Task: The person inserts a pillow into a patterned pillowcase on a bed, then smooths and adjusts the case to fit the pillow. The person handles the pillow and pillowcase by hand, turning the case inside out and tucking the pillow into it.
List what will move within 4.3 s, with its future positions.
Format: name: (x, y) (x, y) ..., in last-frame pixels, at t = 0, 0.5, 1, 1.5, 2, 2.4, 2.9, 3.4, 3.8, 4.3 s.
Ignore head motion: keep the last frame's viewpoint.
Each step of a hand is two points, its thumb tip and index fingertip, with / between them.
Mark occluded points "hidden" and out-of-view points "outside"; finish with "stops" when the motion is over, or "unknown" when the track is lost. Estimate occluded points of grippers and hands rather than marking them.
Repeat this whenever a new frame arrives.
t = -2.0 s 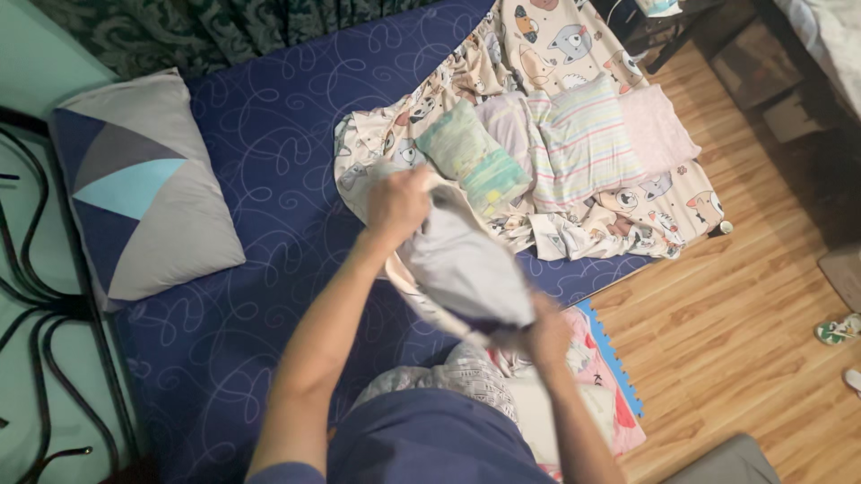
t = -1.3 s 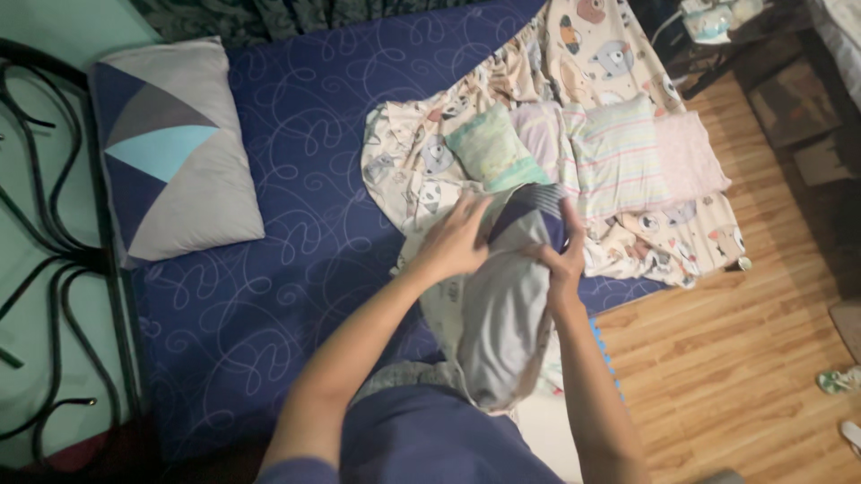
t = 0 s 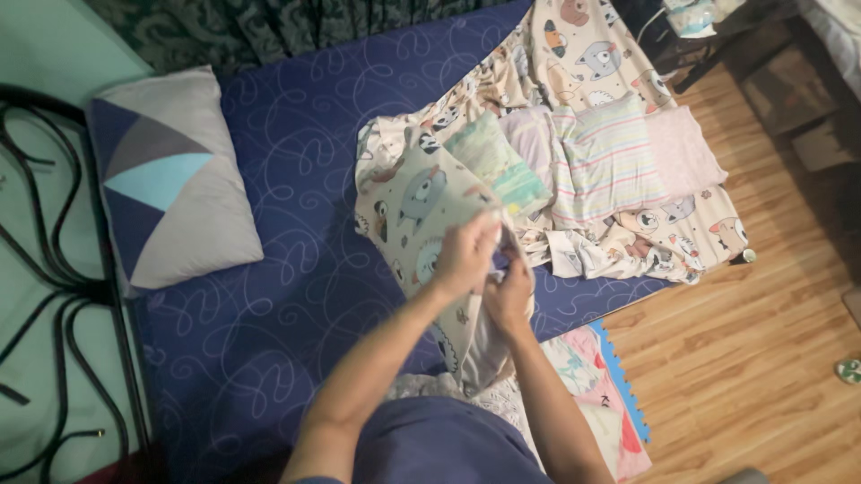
grey and navy pillow with striped patch: (492, 316) (497, 286) (465, 285) (513, 291) (480, 285) (475, 263) (506, 255) (511, 236) (520, 231) (509, 247)
cream animal-print pillowcase: (430, 235) (433, 239) (430, 285) (453, 263) (474, 271) (498, 264) (462, 252) (472, 260) (477, 265) (469, 257)
left hand: (494, 226)/(501, 214) (463, 224)/(457, 226) (416, 195)/(413, 177) (510, 299)/(522, 252) (468, 258)/(478, 230) (473, 238)/(452, 219) (524, 354)/(526, 294) (510, 307)/(524, 286) (498, 322)/(515, 300) (471, 307)/(497, 272)
right hand: (490, 269)/(504, 251) (519, 223)/(543, 207) (502, 279)/(514, 268) (545, 252)/(536, 263) (537, 240)/(530, 244) (532, 273)/(553, 262) (549, 336)/(539, 329) (542, 334)/(532, 334) (541, 348)/(536, 359) (514, 280)/(554, 239)

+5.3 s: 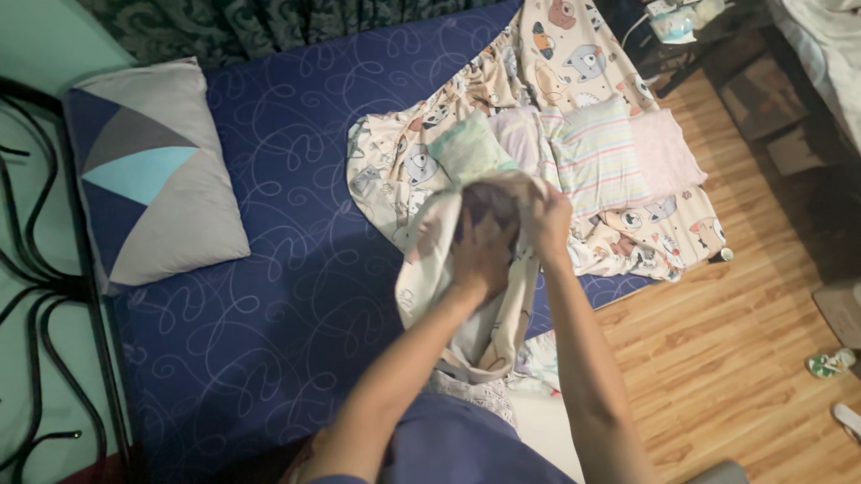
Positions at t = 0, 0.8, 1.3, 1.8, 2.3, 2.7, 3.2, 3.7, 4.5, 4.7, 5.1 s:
cream animal-print pillowcase: (457, 276) (501, 263) (501, 266) (495, 267) (504, 282) (503, 283) (490, 285) (452, 267) (531, 225) (461, 242) (425, 288)
left hand: (507, 258)/(515, 218) (522, 219)/(531, 192) (508, 214)/(521, 192) (523, 223)/(533, 203) (547, 235)/(552, 215) (536, 223)/(540, 206) (495, 216)/(507, 211) (432, 139)/(428, 148) (432, 75)/(434, 108) (362, 138)/(367, 135) (354, 263)/(348, 252)
right hand: (533, 186)/(529, 184) (557, 205)/(556, 193) (461, 397)/(458, 386) (489, 342)/(487, 329) (446, 371)/(442, 366) (442, 397)/(447, 394) (479, 405)/(468, 378) (489, 418)/(484, 411) (637, 290)/(658, 300) (463, 392)/(453, 379) (416, 378)/(410, 348)

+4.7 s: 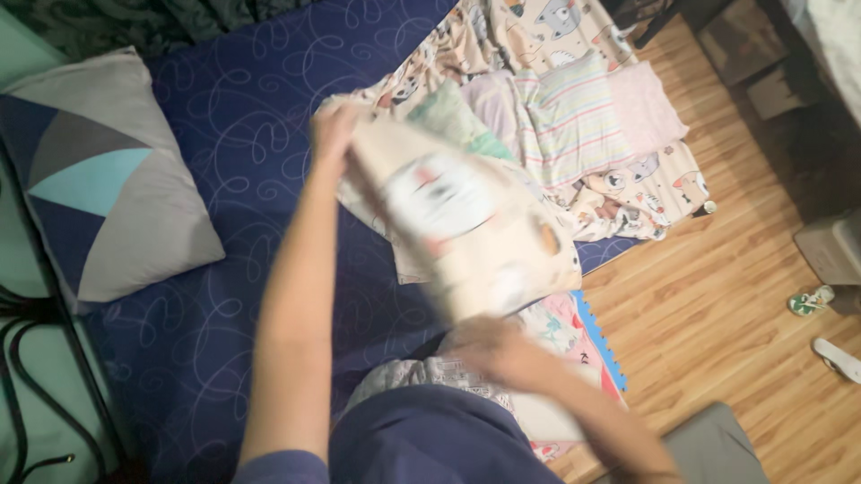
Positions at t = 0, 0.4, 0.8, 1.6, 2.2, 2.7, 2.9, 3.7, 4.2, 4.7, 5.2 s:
cream animal-print pillowcase: (464, 215) (426, 261) (418, 257) (400, 257) (407, 255) (406, 239) (405, 241) (403, 255) (413, 241) (416, 238) (406, 247)
left hand: (352, 107)/(357, 103) (351, 239)/(344, 228) (401, 311)/(392, 292) (437, 267)/(416, 237) (432, 271)/(408, 241) (417, 258)/(413, 250) (415, 257)/(415, 256) (414, 255)/(413, 255) (467, 222)/(464, 212) (456, 218)/(455, 213) (432, 221)/(433, 221)
right hand: (473, 365)/(462, 353) (422, 351)/(415, 323) (477, 300)/(480, 291) (508, 260)/(514, 262) (530, 298)/(529, 304) (484, 233)/(488, 229) (486, 237)/(485, 235) (508, 306)/(515, 301) (495, 323)/(493, 322) (478, 298)/(483, 300) (455, 296)/(456, 291)

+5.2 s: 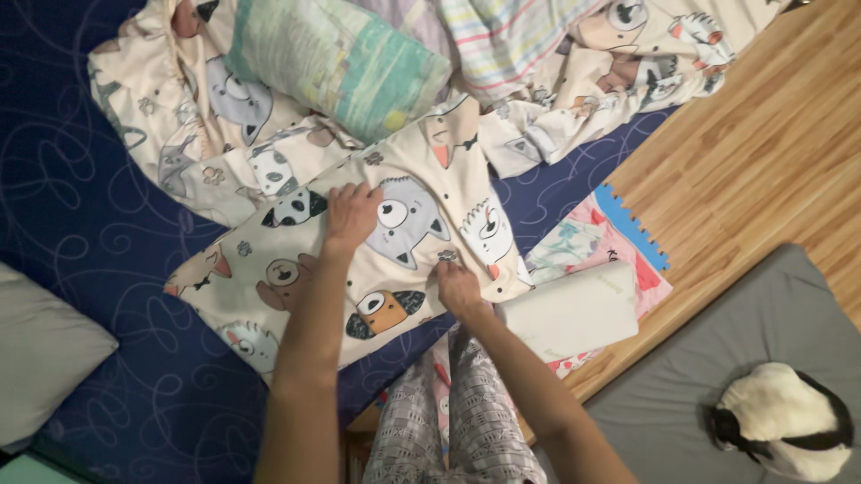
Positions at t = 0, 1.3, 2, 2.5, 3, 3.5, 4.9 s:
cream animal-print pillowcase: (352, 249) (315, 260) (309, 301) hidden hidden hidden hidden
left hand: (372, 200)/(374, 199) (361, 249)/(354, 249) (235, 301)/(244, 305) (478, 371)/(478, 370) (512, 454)/(478, 433) outside outside
right hand: (445, 277)/(444, 269) (389, 310)/(388, 300) (417, 313)/(424, 308) (400, 309)/(398, 214) outside unknown

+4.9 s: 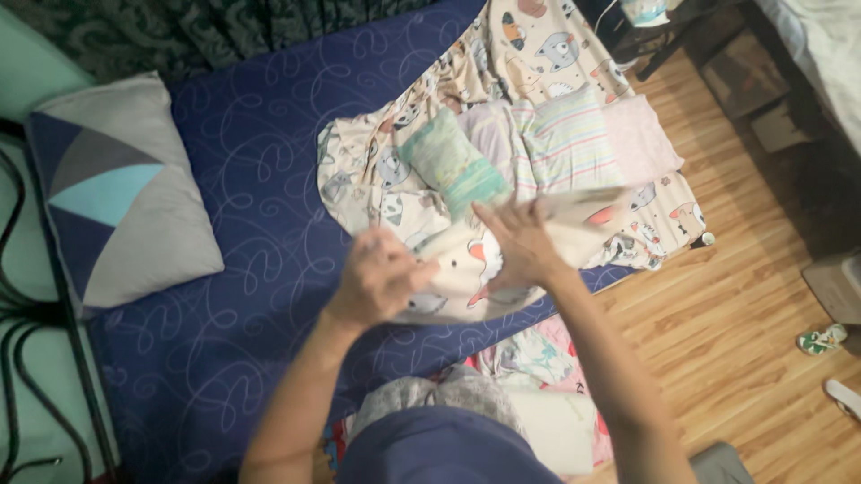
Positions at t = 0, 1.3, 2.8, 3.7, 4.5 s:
cream animal-print pillowcase: (491, 262) (574, 113) stops
grey pillow with navy and turquoise triangles: (121, 191) (121, 191) (88, 173) (263, 219) (321, 280)
cream animal-print pillowcase: (410, 215) (434, 232) (415, 184) (454, 192) (471, 225)
left hand: (421, 271)/(430, 262) (455, 289)/(443, 273) (204, 225)/(199, 238) (391, 269)/(399, 288) (474, 273)/(466, 261)
right hand: (485, 291)/(478, 208) (570, 210)/(568, 203) (371, 245)/(382, 233) (483, 221)/(481, 210) (496, 241)/(495, 212)

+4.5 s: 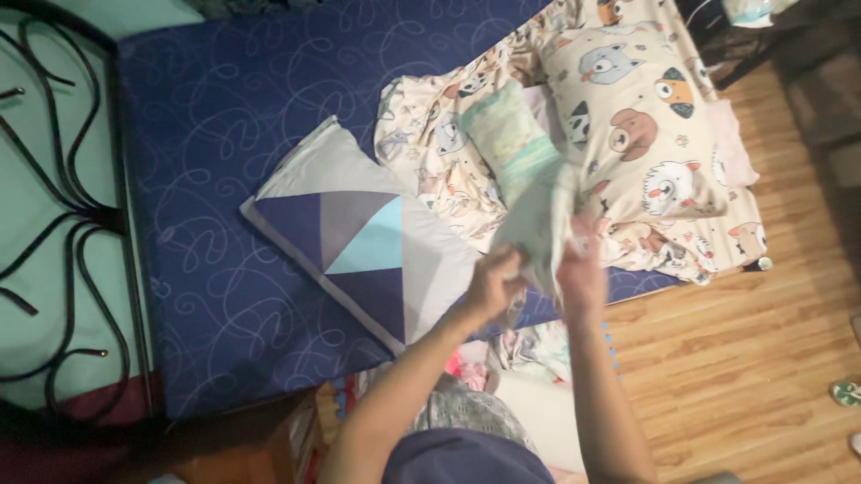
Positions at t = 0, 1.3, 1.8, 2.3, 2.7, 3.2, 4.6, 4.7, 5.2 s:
cream animal-print pillowcase: (541, 229) (602, 332) (560, 316) (575, 311) (587, 353) (466, 270) (411, 280) (410, 274) (398, 258)
left hand: (529, 278)/(526, 264) (599, 377)/(587, 328) (499, 292)/(502, 291) (431, 292)/(441, 287) (539, 327)/(540, 317) (456, 242)/(457, 224) (409, 238)/(438, 243) (402, 229)/(433, 234) (361, 194)/(395, 204)
right hand: (563, 253)/(568, 223) (660, 323)/(627, 304) (679, 329)/(652, 306) (678, 324)/(657, 337) (668, 342)/(635, 354) (641, 339)/(623, 341) (445, 283)/(454, 255) (445, 284)/(458, 257) (476, 280)/(468, 276)

